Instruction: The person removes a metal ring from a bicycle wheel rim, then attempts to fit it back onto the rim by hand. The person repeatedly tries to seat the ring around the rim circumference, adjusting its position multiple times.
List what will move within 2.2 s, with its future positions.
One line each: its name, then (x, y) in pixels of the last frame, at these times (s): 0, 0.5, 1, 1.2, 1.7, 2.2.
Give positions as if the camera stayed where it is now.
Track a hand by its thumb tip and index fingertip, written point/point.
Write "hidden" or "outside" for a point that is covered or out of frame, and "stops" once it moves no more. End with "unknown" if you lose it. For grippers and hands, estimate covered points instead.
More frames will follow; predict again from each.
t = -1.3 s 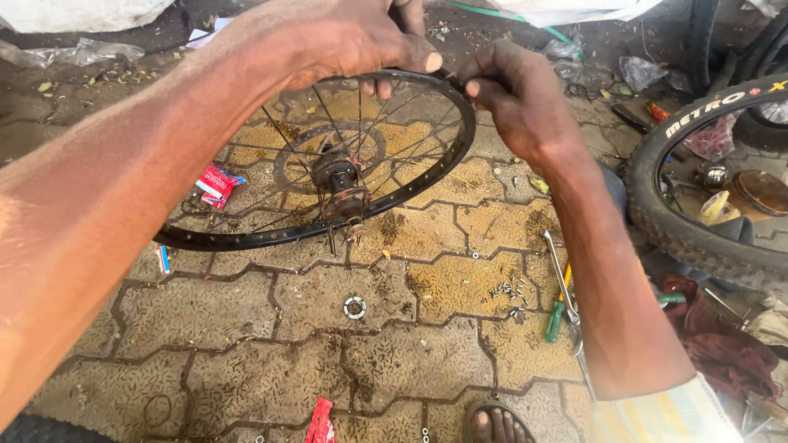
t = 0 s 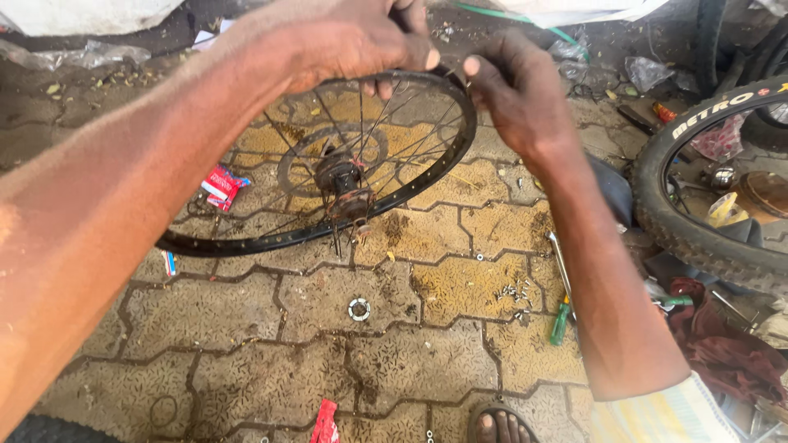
left hand: (439, 58)/(420, 57) (440, 57)/(414, 52) (439, 51)/(420, 54) (442, 57)/(418, 49) (437, 56)/(420, 55) (452, 41)/(416, 41)
right hand: (472, 72)/(470, 79) (466, 76)/(472, 84) (474, 63)/(466, 67) (471, 70)/(469, 68) (463, 72)/(462, 71) (492, 33)/(489, 32)

